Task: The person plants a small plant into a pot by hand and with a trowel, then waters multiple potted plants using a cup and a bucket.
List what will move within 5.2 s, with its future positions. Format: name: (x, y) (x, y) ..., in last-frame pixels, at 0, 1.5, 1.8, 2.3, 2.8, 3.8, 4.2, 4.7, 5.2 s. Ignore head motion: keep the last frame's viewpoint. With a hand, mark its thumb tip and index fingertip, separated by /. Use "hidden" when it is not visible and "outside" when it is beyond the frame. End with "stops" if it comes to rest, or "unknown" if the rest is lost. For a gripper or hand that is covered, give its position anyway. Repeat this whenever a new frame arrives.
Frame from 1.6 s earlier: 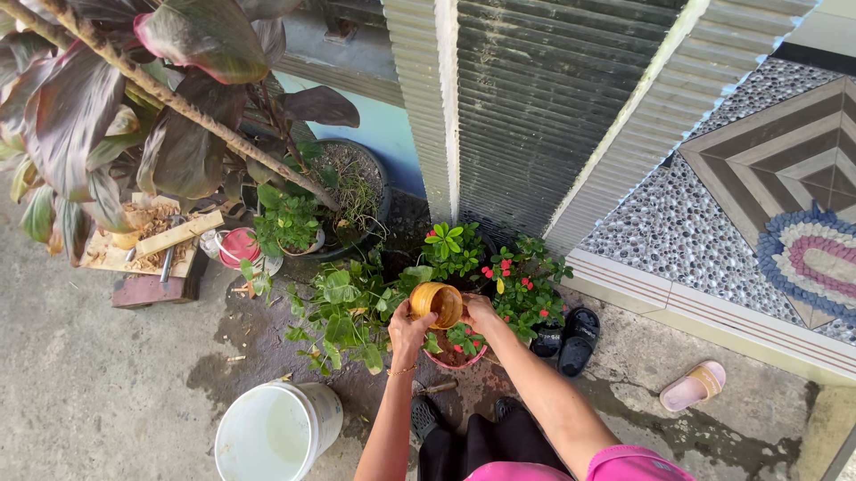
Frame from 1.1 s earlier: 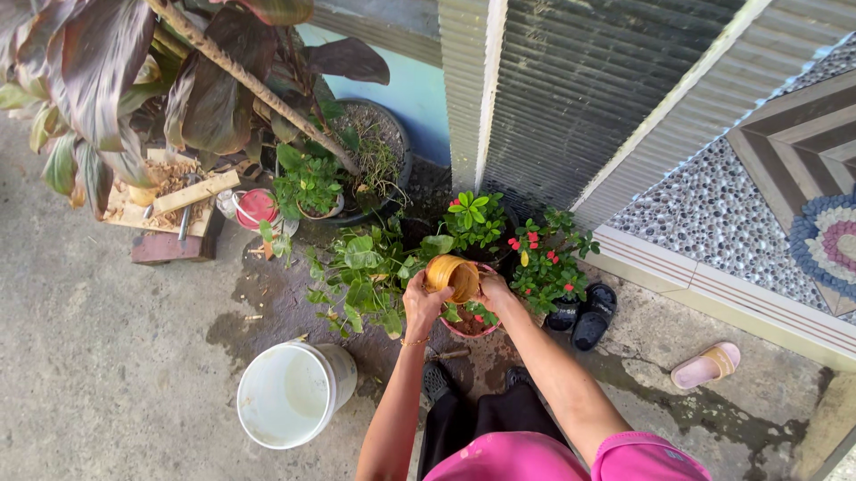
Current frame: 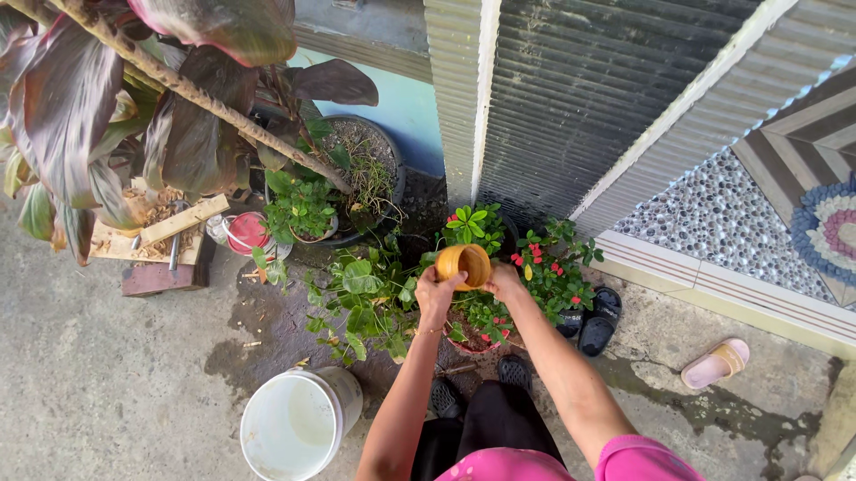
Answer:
yellow plastic cup: (463, 266) (473, 164) (478, 162) (469, 172) (408, 217) (354, 266) (429, 248) (533, 242) (474, 297)
left hand: (463, 272)/(443, 266) (483, 172)/(445, 167) (487, 169)/(452, 166) (477, 178)/(442, 177) (417, 225)/(383, 223) (361, 275)/(329, 271) (440, 262)/(405, 248) (545, 251)/(505, 245) (481, 305)/(456, 306)
right hand: (480, 259)/(475, 261) (477, 183)/(481, 181) (479, 183)/(488, 175) (477, 187)/(482, 179) (421, 219)/(422, 220) (378, 257)/(374, 261) (448, 237)/(440, 238) (543, 230)/(538, 234) (498, 265)/(492, 263)

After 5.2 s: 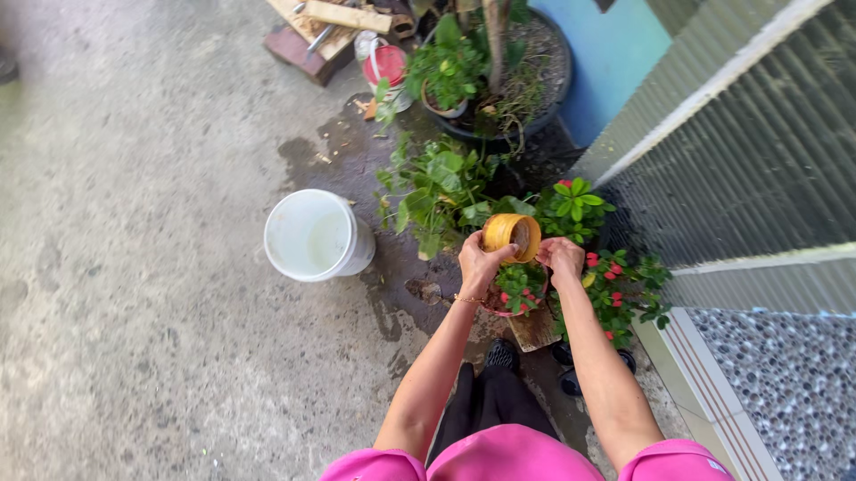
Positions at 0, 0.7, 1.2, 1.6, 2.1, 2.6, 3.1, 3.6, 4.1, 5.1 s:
yellow plastic cup: (512, 237) (448, 281) (472, 277) (508, 268) (519, 262) (518, 266) (509, 275) (504, 288) (501, 262) (507, 199)
left hand: (514, 246)/(491, 234) (444, 286)/(431, 284) (473, 282)/(451, 278) (515, 280)/(484, 274) (533, 274)/(492, 264) (530, 276)/(491, 268) (523, 288)/(484, 277) (519, 300)/(481, 291) (513, 269)/(476, 268) (448, 229)/(444, 234)
right hand: (549, 240)/(545, 236) (519, 247)/(514, 245) (531, 246)/(525, 247) (530, 245)/(522, 251) (517, 245)/(507, 247) (520, 247)/(520, 256) (511, 264)/(511, 272) (508, 267)/(511, 272) (504, 251)/(500, 257) (506, 202)/(527, 180)

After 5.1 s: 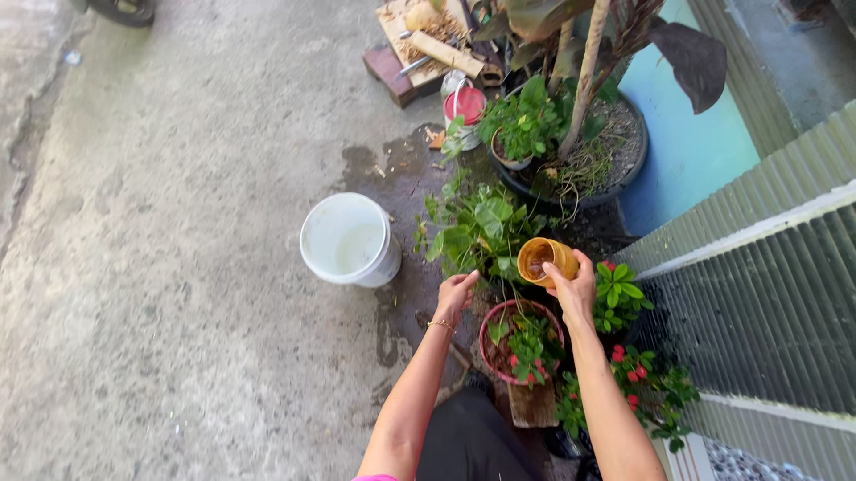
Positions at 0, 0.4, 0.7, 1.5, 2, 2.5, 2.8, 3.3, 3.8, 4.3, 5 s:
yellow plastic cup: (547, 262) (530, 221) (526, 205) (536, 206) (558, 213) (566, 218) (574, 220) (562, 207) (522, 197) (548, 213) (431, 254)
left hand: (476, 273)/(470, 278) (498, 242)/(477, 217) (519, 239)/(511, 229) (485, 238)/(449, 229) (496, 225)/(477, 216) (509, 255)/(503, 241) (506, 263)/(510, 242) (497, 213)/(486, 202) (512, 239)/(500, 235) (507, 231)/(504, 237) (328, 244)/(321, 244)
right hand: (545, 265)/(572, 250) (521, 231)/(556, 210) (514, 217)/(548, 193) (525, 214)/(557, 194) (547, 223)/(579, 209) (556, 227)/(590, 216) (563, 228)/(600, 220) (546, 219)/(583, 199) (508, 223)/(539, 187) (525, 240)/(556, 213) (429, 259)/(460, 263)

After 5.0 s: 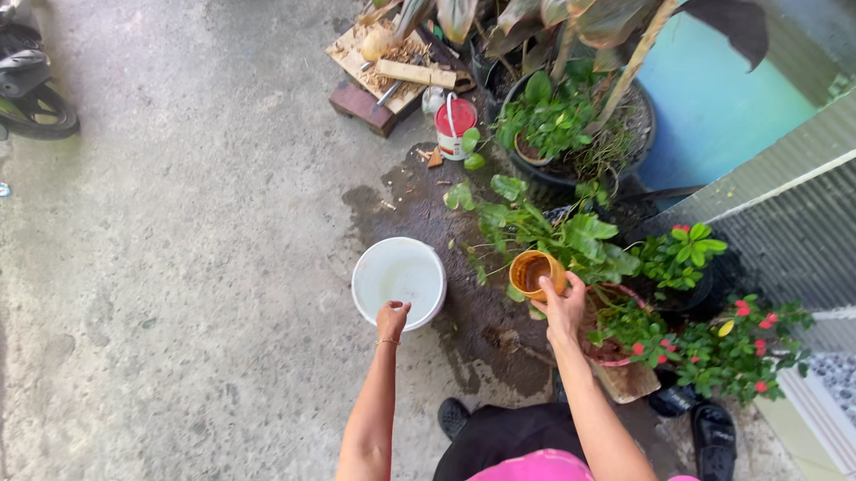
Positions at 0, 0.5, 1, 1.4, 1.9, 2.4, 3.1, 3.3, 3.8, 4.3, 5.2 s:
yellow plastic cup: (538, 274) (456, 263) (412, 274) (418, 287) (409, 294) (442, 261) (450, 212) (436, 187) (453, 107) outside outside
left hand: (412, 298)/(401, 300) (371, 299)/(364, 301) (373, 285)/(362, 276) (387, 294)/(367, 277) (385, 292)/(366, 276) (365, 287)/(342, 272) (335, 188)/(329, 178) (309, 156)/(308, 150) (323, 49)/(327, 48) outside outside
right hand: (543, 280)/(567, 273) (458, 268)/(482, 260) (411, 287)/(416, 261) (426, 292)/(420, 274) (414, 290)/(418, 285) (449, 264)/(458, 257) (460, 215)/(474, 212) (448, 187)/(457, 188) (463, 107)/(471, 115) outside outside

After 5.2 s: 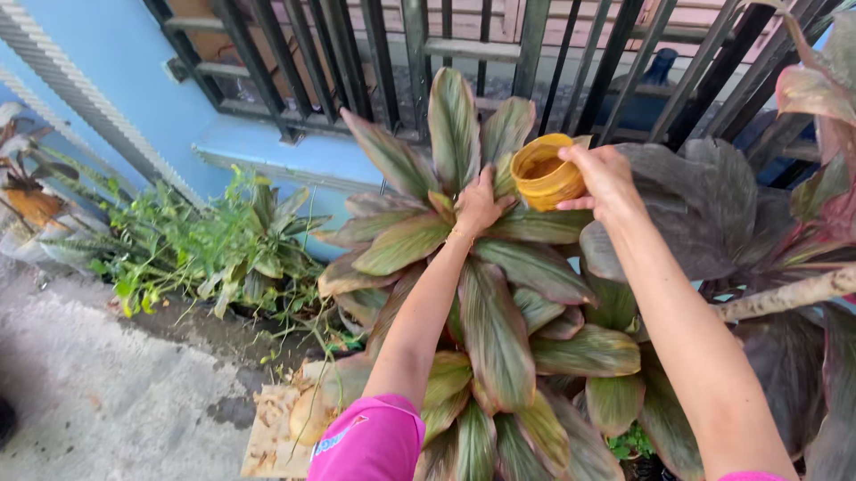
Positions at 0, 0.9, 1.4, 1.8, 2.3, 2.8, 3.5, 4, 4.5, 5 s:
yellow plastic cup: (548, 171) (524, 143) (502, 166) (498, 164) (536, 148) (560, 170) (557, 180) (567, 149) (542, 148) (475, 198)
left hand: (508, 195)/(487, 165) (493, 149)/(483, 133) (466, 239)/(451, 216) (483, 213)/(455, 213) (495, 161)/(479, 160) (511, 197)/(508, 175) (524, 214)/(517, 201) (541, 184)/(536, 169) (487, 139)/(477, 119) (435, 256)/(419, 237)
right hand: (564, 146)/(571, 157) (538, 117)/(550, 130) (512, 142)/(525, 150) (506, 143)/(524, 149) (547, 122)/(562, 133) (570, 146)/(584, 154) (567, 157)/(582, 163) (578, 127)/(596, 135) (554, 121)/(568, 132) (477, 178)/(495, 178)

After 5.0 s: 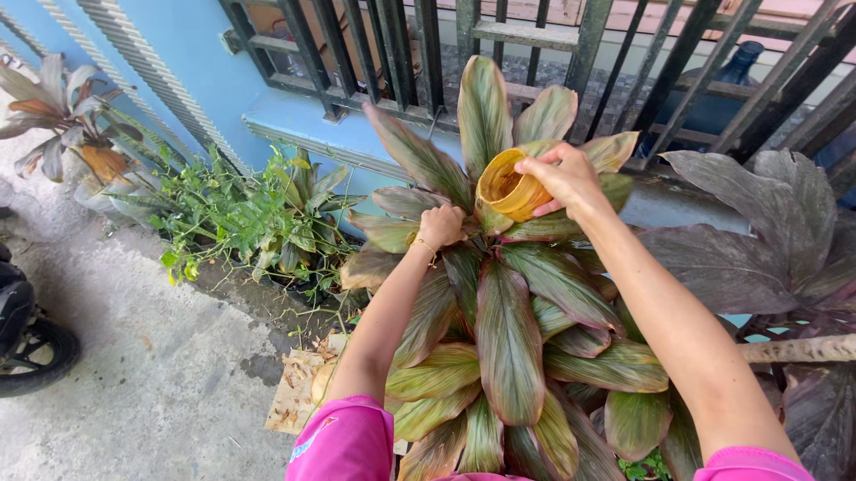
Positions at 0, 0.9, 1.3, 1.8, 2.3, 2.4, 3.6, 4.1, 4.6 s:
yellow plastic cup: (515, 184) (484, 168) (472, 169) (477, 185) (482, 177) (483, 176) (458, 200) (476, 193) (463, 206)
left hand: (469, 239)/(455, 218) (410, 198)/(406, 168) (456, 236)/(438, 193) (453, 220)/(451, 211) (419, 226)/(411, 194) (416, 217)/(403, 187) (462, 242)/(430, 231) (451, 226)/(451, 226) (450, 227)/(446, 221)
right hand: (519, 163)/(540, 166) (489, 147)/(511, 153) (474, 151)/(499, 153) (478, 166)/(502, 169) (486, 157)/(507, 161) (487, 156)/(508, 161) (457, 183)/(483, 183) (478, 175)/(500, 178) (458, 192)/(486, 187)

